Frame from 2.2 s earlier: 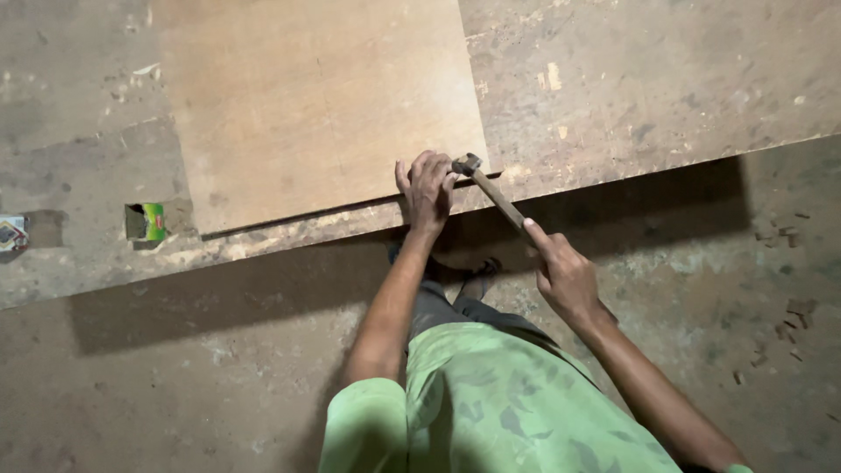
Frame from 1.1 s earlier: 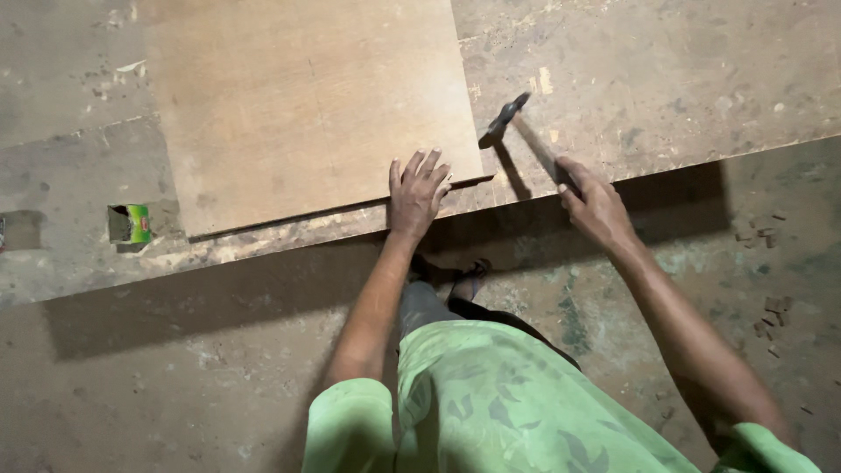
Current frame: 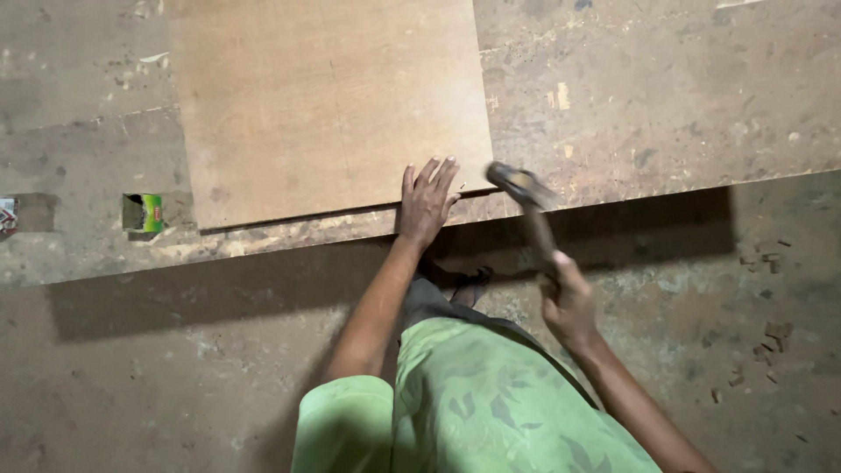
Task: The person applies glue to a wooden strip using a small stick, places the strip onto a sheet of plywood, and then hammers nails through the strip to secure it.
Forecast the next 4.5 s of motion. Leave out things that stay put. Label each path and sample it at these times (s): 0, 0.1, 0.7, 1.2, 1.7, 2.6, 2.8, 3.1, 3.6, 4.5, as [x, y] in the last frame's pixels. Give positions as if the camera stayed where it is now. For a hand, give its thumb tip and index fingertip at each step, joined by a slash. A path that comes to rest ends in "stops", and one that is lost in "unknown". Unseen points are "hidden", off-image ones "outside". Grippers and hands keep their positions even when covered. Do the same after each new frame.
hammer with wooden handle: [537, 230] [505, 224] [514, 222] [547, 212] [557, 204] [525, 204] [565, 175] [569, 203] stops
left hand: [454, 197]/[455, 163] [454, 196]/[455, 163] [454, 195]/[452, 161] [454, 195]/[450, 156] [455, 197]/[450, 155] [453, 197]/[450, 155] [456, 194]/[446, 152] [457, 153]/[434, 119] [457, 137]/[439, 110] [457, 131]/[441, 106]
right hand: [539, 272]/[543, 244] [526, 271]/[528, 239] [538, 278]/[540, 246] [555, 268]/[560, 237] [565, 260]/[572, 233] [554, 256]/[553, 217] [581, 211]/[583, 179] [605, 58]/[626, 36] outside [607, 86]/[610, 47]

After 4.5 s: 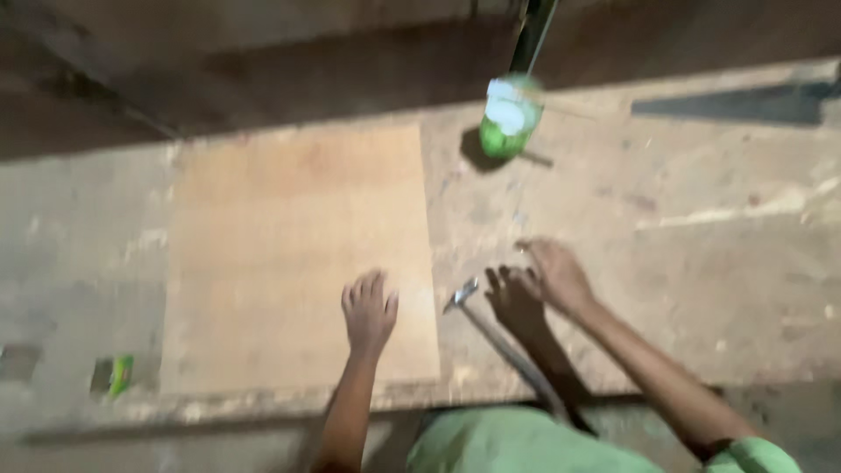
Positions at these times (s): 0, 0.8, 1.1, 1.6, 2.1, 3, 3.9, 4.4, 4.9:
hammer with wooden handle: [510, 352] [526, 384] [525, 381] [519, 402] [518, 367] [508, 339] [416, 312] stops
left hand: [395, 293]/[381, 271] [459, 297]/[436, 296] [457, 294]/[437, 294] [456, 294]/[437, 293] [457, 292]/[440, 289] [424, 387]/[438, 358] [316, 252]/[293, 234] [323, 243]/[303, 226] [124, 332]/[118, 328]
right hand: [520, 274]/[521, 243] [523, 392]/[527, 371] [524, 386]/[523, 368] [512, 415]/[517, 393] [526, 379]/[526, 358] [520, 350]/[532, 335] [456, 289]/[459, 266] [473, 287]/[480, 280] unknown

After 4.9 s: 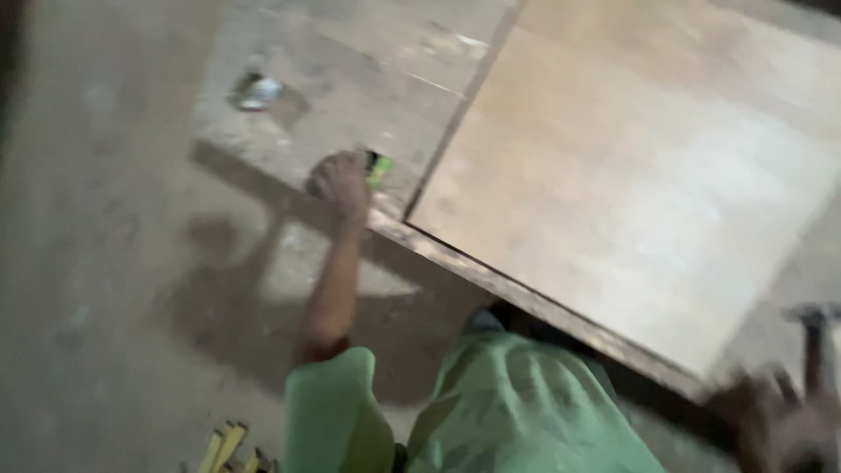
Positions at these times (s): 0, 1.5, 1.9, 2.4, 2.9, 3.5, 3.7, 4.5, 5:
hammer with wooden handle: [817, 371] outside outside outside outside outside outside outside outside
small metal nail: hidden hidden [653, 313] [705, 333] [703, 332] [691, 322] [696, 325] [695, 335] [695, 335]
left hand: [360, 165]/[354, 158] [511, 221]/[507, 214] [645, 309]/[643, 303] [692, 326]/[698, 317] [690, 330]/[693, 327] [670, 319]/[688, 314] [686, 321]/[695, 315] [673, 305]/[684, 281] [680, 306]/[691, 282]

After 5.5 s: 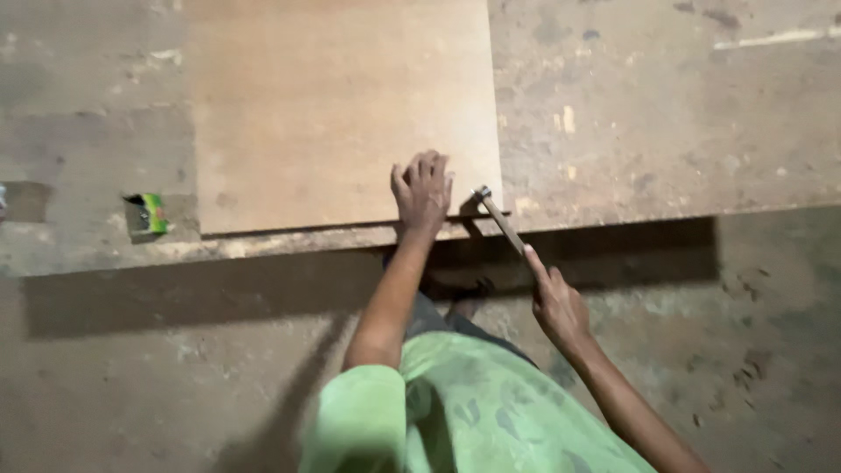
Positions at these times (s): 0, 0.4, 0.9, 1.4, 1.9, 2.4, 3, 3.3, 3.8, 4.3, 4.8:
hammer with wooden handle: [513, 236] [459, 229] [337, 208] [348, 212] [320, 212] [233, 250] [134, 270] [101, 266] [66, 282] [70, 295] [103, 272]
small metal nail: hidden hidden hidden hidden [163, 212] [198, 203] [208, 209] [210, 210] [211, 214] hidden hidden
left hand: [451, 174]/[442, 154] [281, 190]/[266, 173] [159, 234]/[153, 218] [139, 214]/[134, 211] [164, 217]/[162, 210] [193, 209]/[198, 203] [204, 213]/[203, 210] [207, 214]/[205, 210] [195, 205]/[178, 184] [202, 204]/[183, 182] [195, 205]/[179, 183]
right hand: [541, 288]/[530, 244] [494, 260]/[495, 228] [389, 237]/[385, 203] [399, 243]/[399, 206] [376, 255]/[389, 233] [301, 293]/[320, 271] [240, 299]/[254, 262] [227, 296]/[215, 260] [217, 298]/[193, 276] [218, 305]/[185, 283] [225, 294]/[219, 273]

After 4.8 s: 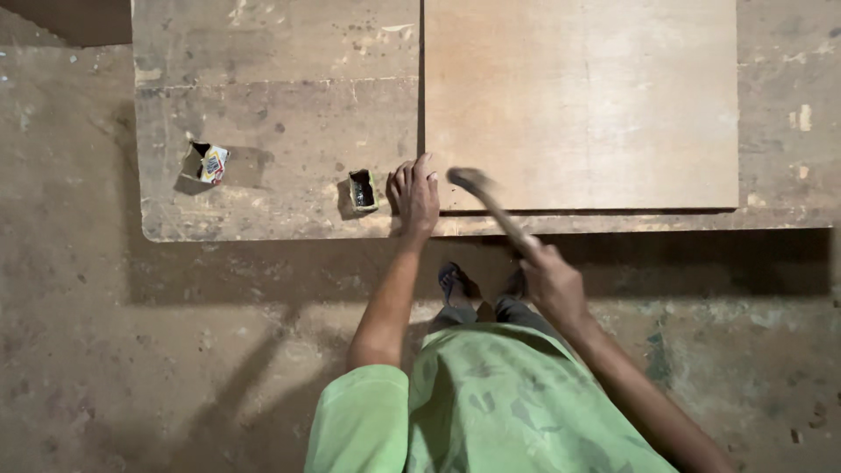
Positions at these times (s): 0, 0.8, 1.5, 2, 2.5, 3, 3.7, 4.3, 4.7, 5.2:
hammer with wooden handle: [510, 227] [506, 231] [579, 204] [576, 130] stops
left hand: [436, 177]/[426, 154] [433, 171]/[427, 150] [455, 177]/[449, 153] [640, 143]/[635, 113] [660, 137]/[648, 111] [655, 141]/[646, 112] [644, 142]/[635, 113] [649, 141]/[640, 113] [654, 141]/[645, 113] [657, 140]/[647, 112]
right hand: [531, 263]/[529, 242] [523, 272]/[526, 241] [576, 222]/[577, 191] [733, 111]/[782, 93] outside outside outside outside outside outside

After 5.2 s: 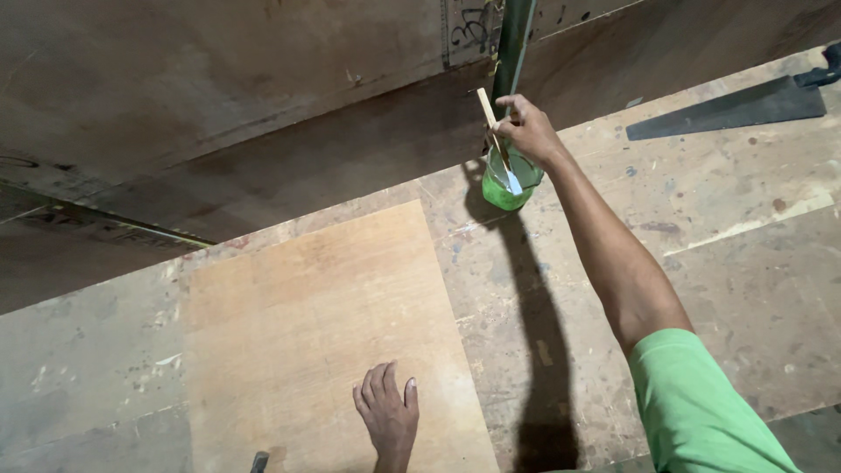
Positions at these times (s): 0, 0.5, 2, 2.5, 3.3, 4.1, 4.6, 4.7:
hammer with wooden handle: [260, 464] [260, 464] [260, 464] [260, 464] [260, 464] [260, 464] outside outside
left hand: [413, 383]/[390, 363] [412, 382]/[390, 364] [403, 377]/[381, 359] [373, 405]/[361, 386] outside outside outside outside/[196, 467]
right hand: [496, 124]/[499, 101] [535, 203]/[538, 152] [485, 263]/[539, 225] outside/[415, 446] [424, 470]/[441, 440] [476, 424]/[506, 410] outside outside

